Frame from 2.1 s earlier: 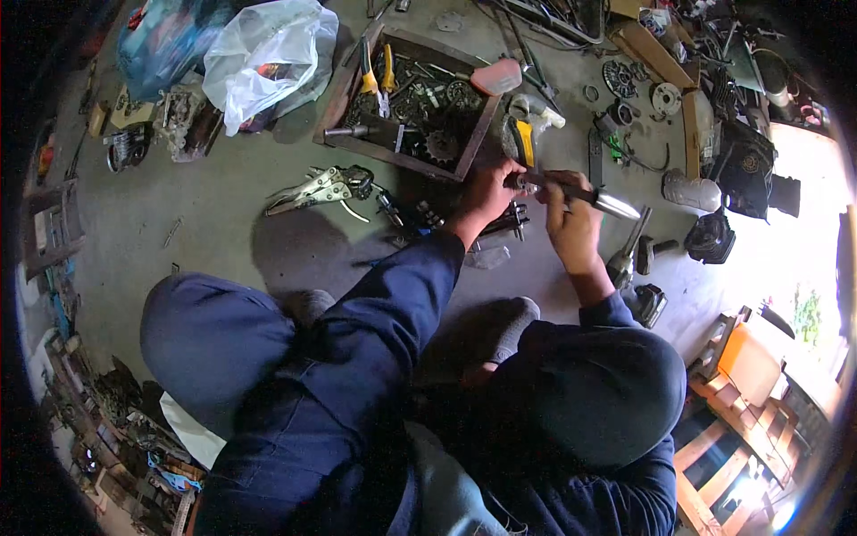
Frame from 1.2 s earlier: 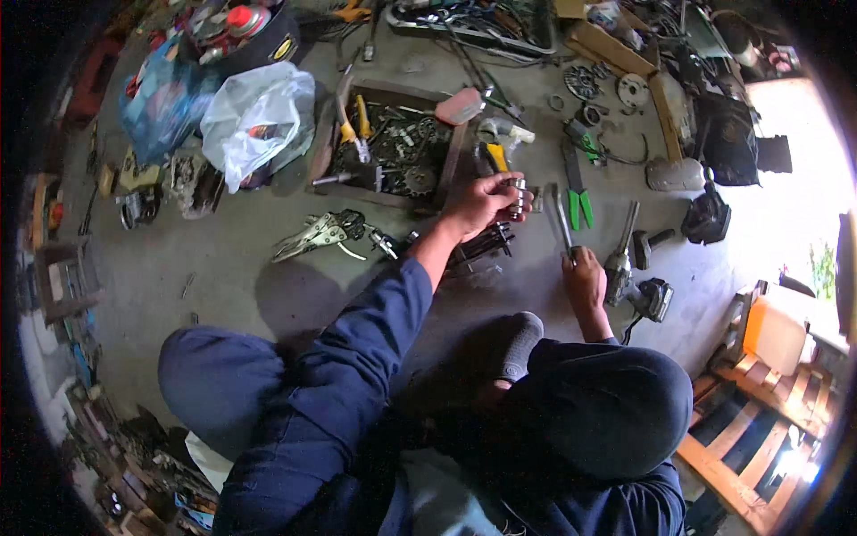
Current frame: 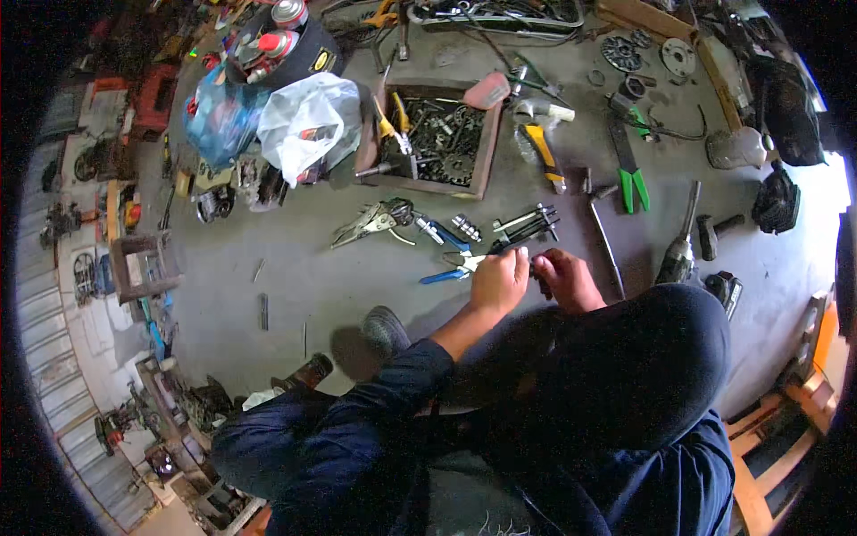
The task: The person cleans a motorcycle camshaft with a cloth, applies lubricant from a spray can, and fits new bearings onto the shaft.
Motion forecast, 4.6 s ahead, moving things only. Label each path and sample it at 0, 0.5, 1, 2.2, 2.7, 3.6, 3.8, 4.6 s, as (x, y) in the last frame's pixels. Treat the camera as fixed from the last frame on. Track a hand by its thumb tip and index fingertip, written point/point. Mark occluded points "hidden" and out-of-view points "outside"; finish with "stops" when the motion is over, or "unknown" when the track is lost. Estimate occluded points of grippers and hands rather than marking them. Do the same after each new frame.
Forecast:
steel camshaft: (542, 279) (593, 222) (595, 230) hidden hidden (593, 237) stops
steel camshaft: (466, 226) (473, 229) (485, 220) (543, 203) (547, 205) (593, 278) (577, 274) (186, 109)
left hand: (527, 251)/(517, 264) (468, 234)/(467, 210) (502, 229)/(481, 218) (543, 231)/(533, 193) (551, 235)/(537, 199) (590, 281)/(602, 257) (583, 274)/(596, 267) (157, 115)/(190, 87)
right hand: (538, 261)/(539, 270) (602, 227)/(609, 227) (605, 226)/(593, 226) (563, 215)/(539, 188) (566, 212)/(542, 193) (624, 263)/(619, 263) (658, 269)/(657, 264) (509, 45)/(513, 35)

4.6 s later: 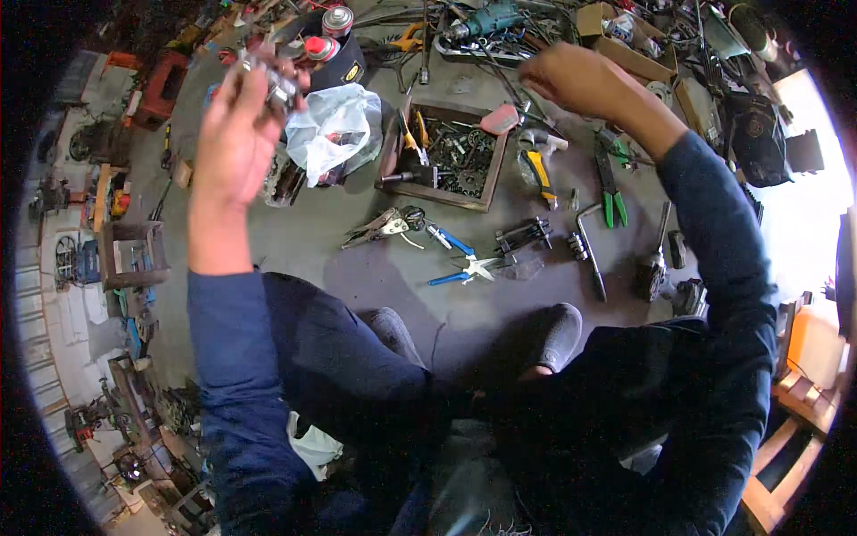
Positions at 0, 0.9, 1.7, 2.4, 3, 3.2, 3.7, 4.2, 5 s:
steel camshaft: (272, 80) (291, 149) (308, 155) (309, 160) (332, 153) (325, 155) (324, 147) stops
small pink oil bottle: (501, 119) (501, 119) (503, 113) (525, 112) stops
left hand: (247, 74)/(276, 62) (278, 134)/(287, 127) (299, 140)/(306, 136) (305, 147)/(313, 145) (320, 141)/(334, 141) (322, 142)/(330, 143) (308, 139)/(323, 139) (307, 141)/(320, 138) (320, 137)/(332, 135)
right hand: (525, 86)/(527, 78) (542, 194)/(543, 190) (490, 145)/(492, 143) (446, 146)/(449, 141) (477, 154)/(477, 149) (478, 147)/(478, 143) (474, 153)/(478, 152) (479, 160)/(479, 158) (473, 145)/(476, 142)

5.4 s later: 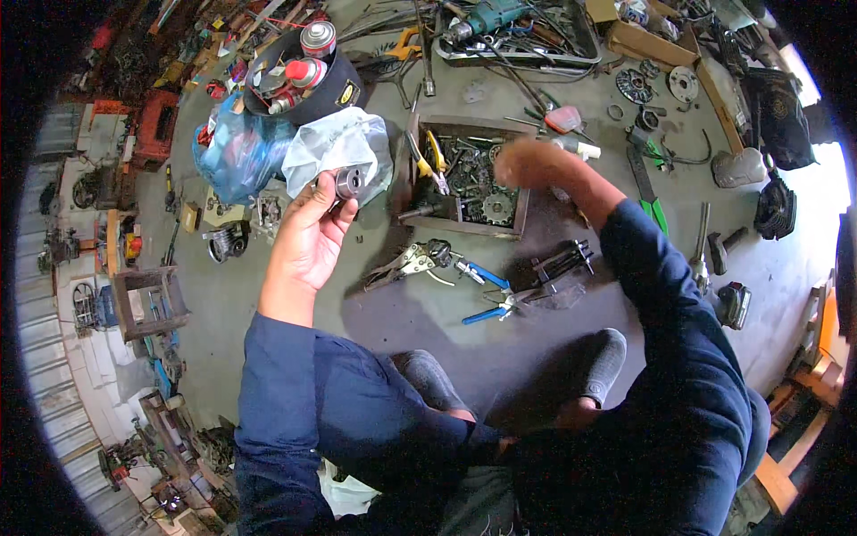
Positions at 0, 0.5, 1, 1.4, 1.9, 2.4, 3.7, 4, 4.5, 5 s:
steel camshaft: (344, 184) (346, 184) (363, 181) (341, 186) (323, 196) (280, 244) (304, 218) (318, 212) (316, 226) (325, 235)
metal sprocket: (497, 206) (493, 171) stops
tiny metal pin: hidden hidden hidden hidden (372, 200) (345, 225) (347, 207) (339, 204) hidden hidden
left hand: (324, 176)/(337, 172) (326, 177)/(340, 174) (334, 174)/(352, 171) (317, 179)/(332, 178) (283, 202)/(309, 178) (288, 272)/(263, 212) (299, 242)/(286, 194) (305, 242)/(303, 184) (289, 264)/(304, 195) (356, 258)/(323, 214)
right hand: (512, 184)/(515, 178) (501, 178)/(501, 171) (503, 207)/(504, 202) (495, 205)/(498, 203) (396, 209)/(388, 195) (359, 232)/(353, 210) (349, 207)/(359, 218) (345, 196)/(351, 207) (345, 220)/(348, 219) (351, 206)/(354, 204)

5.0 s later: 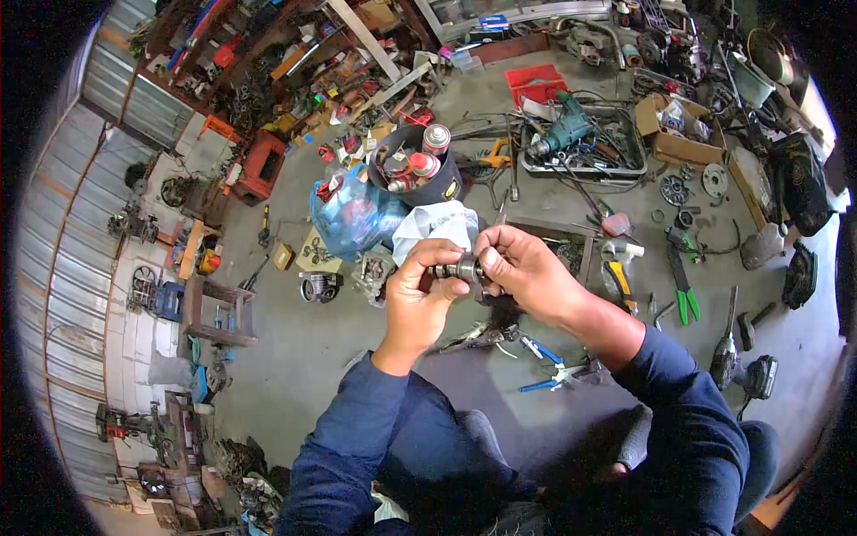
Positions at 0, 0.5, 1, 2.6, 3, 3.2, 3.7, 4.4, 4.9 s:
L-shaped socket wrench: hidden (669, 342) (669, 342) (666, 277) (663, 304) (648, 306) (667, 302) (667, 293) (643, 306)
steel camshaft: (457, 271) (461, 268) (468, 272) (606, 323) stops
left hand: (473, 289)/(458, 258) (476, 276)/(464, 241) (460, 243)/(481, 265) (616, 326)/(609, 313) stops
right hand: (479, 255)/(476, 257) (468, 248)/(478, 253) (668, 317)/(671, 315) (633, 302)/(641, 285) (625, 314)/(626, 299) (623, 317)/(626, 302) stops

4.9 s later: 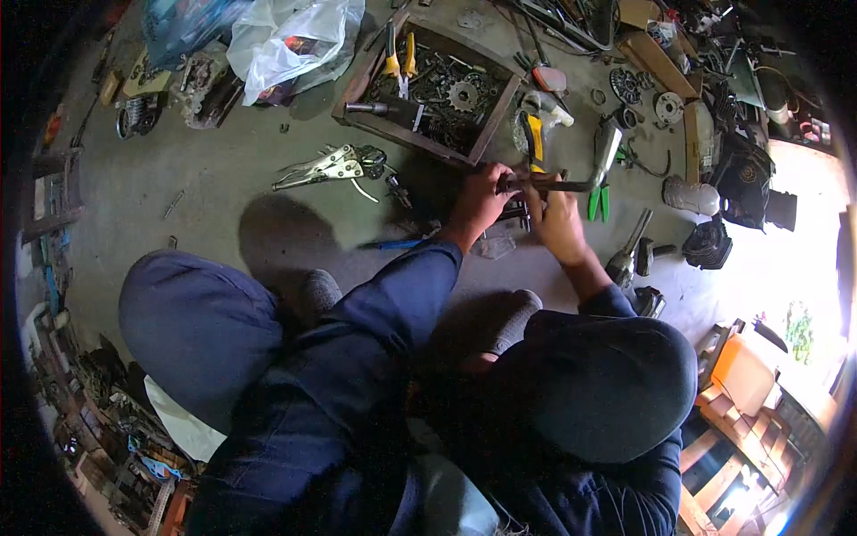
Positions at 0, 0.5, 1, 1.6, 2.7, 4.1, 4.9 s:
L-shaped socket wrench: (565, 186) (573, 194) (558, 194) (609, 170) (563, 201) (635, 217) (588, 173)
steel camshaft: (505, 184) (501, 182) (505, 183) (502, 181) (472, 178) (490, 187) (496, 189)
left hand: (515, 190)/(508, 173) (514, 189)/(505, 171) (513, 188)/(506, 173) (511, 190)/(509, 169) (485, 192)/(488, 176) (507, 195)/(495, 176) (514, 197)/(498, 179)
right hand: (536, 187)/(540, 176) (534, 189)/(539, 177) (529, 192)/(530, 180) (585, 196)/(592, 196) (549, 236)/(563, 224) (598, 217)/(599, 214) (531, 178)/(541, 171)

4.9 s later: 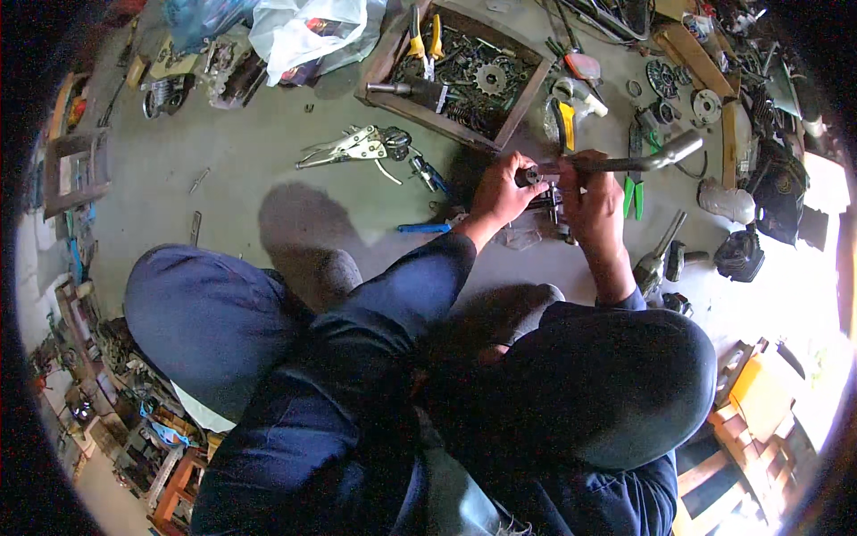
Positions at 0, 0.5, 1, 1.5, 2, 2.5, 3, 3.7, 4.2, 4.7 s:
L-shaped socket wrench: (623, 165) (603, 168) (610, 188) (605, 193) (625, 203) (621, 211) (621, 211) hidden hidden hidden
steel camshaft: (568, 230) (568, 230) (568, 230) (568, 230) (568, 230) (592, 235) (755, 356) hidden hidden hidden
steel camshaft: (528, 177) (523, 173) (525, 175) (525, 172) (536, 184) (425, 174) (512, 226) hidden hidden hidden
left hand: (546, 187)/(530, 167) (544, 187)/(527, 166) (543, 185)/(529, 166) (539, 181)/(527, 163) (543, 182)/(538, 176) (435, 168)/(418, 180) (513, 232)/(510, 256) unknown
right hand: (564, 167)/(574, 160) (558, 178)/(569, 169) (564, 183)/(571, 174) (552, 181)/(560, 170) (606, 216)/(613, 217) (576, 234)/(586, 217) (750, 321)/(737, 309) unknown

